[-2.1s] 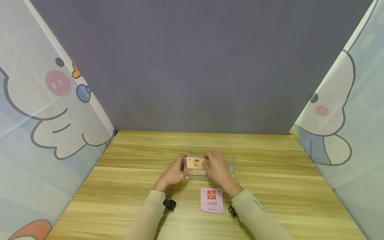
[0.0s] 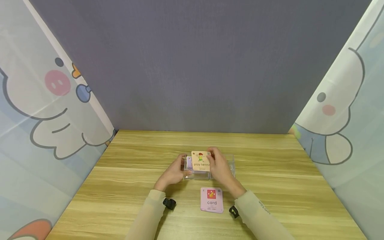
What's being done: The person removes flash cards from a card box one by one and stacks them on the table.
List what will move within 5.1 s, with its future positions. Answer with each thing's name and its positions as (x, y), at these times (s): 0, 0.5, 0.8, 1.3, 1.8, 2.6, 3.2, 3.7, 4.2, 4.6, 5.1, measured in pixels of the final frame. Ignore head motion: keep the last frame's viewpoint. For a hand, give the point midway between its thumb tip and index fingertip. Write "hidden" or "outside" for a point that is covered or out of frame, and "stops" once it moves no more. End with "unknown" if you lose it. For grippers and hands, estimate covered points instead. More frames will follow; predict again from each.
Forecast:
yellow play tennis flash card: (201, 161) (202, 163) (203, 163) (206, 165) (208, 166) (209, 170) (210, 173) (210, 178) (211, 180) stops
right hand: (207, 156) (208, 157) (210, 158) (212, 159) (214, 161) (215, 165) (216, 168) (216, 174) (216, 177) stops

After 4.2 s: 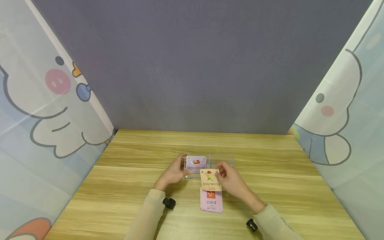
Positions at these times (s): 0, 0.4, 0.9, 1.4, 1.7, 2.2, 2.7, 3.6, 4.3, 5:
yellow play tennis flash card: (211, 180) (210, 181) (211, 183) (211, 185) (211, 186) (211, 188) (210, 191) (210, 196) stops
right hand: (216, 176) (216, 177) (216, 179) (216, 180) (216, 181) (216, 184) (216, 187) (217, 192) (218, 193) (219, 195)

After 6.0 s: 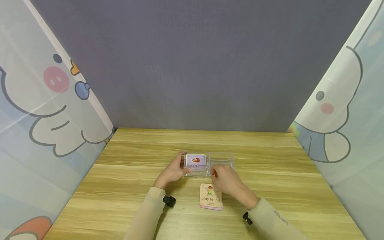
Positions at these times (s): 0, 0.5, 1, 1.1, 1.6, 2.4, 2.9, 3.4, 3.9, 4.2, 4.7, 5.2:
right hand: (213, 180) (209, 174) (206, 167) (205, 166) (204, 161) (202, 159) (201, 162) (200, 162) (201, 163) (201, 161) (203, 159) (203, 157)

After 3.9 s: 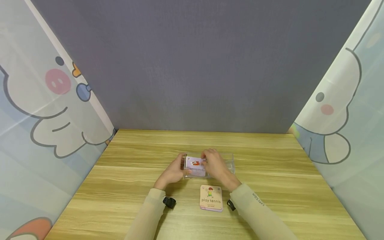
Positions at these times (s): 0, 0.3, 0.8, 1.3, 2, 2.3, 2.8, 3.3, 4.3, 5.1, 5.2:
purple running shoes flash card: (196, 166) (197, 165) (197, 163) (198, 160) (198, 158) (199, 158) (200, 157) (202, 158) (205, 160) stops
right hand: (201, 164) (201, 162) (203, 160) (204, 158) (203, 155) (204, 155) (205, 154) (206, 154) (211, 156) stops

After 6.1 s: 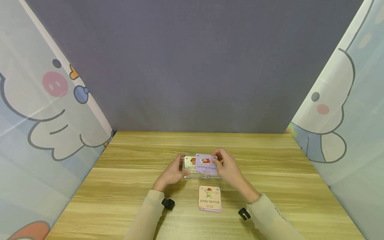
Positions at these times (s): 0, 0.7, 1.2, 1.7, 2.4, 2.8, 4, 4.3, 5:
purple running shoes flash card: (206, 164) (208, 167) (208, 169) (210, 172) (211, 174) (211, 176) (210, 186) (210, 188) (210, 195)
right hand: (212, 160) (214, 164) (215, 166) (217, 168) (218, 171) (218, 173) (217, 184) (217, 185) (215, 190)

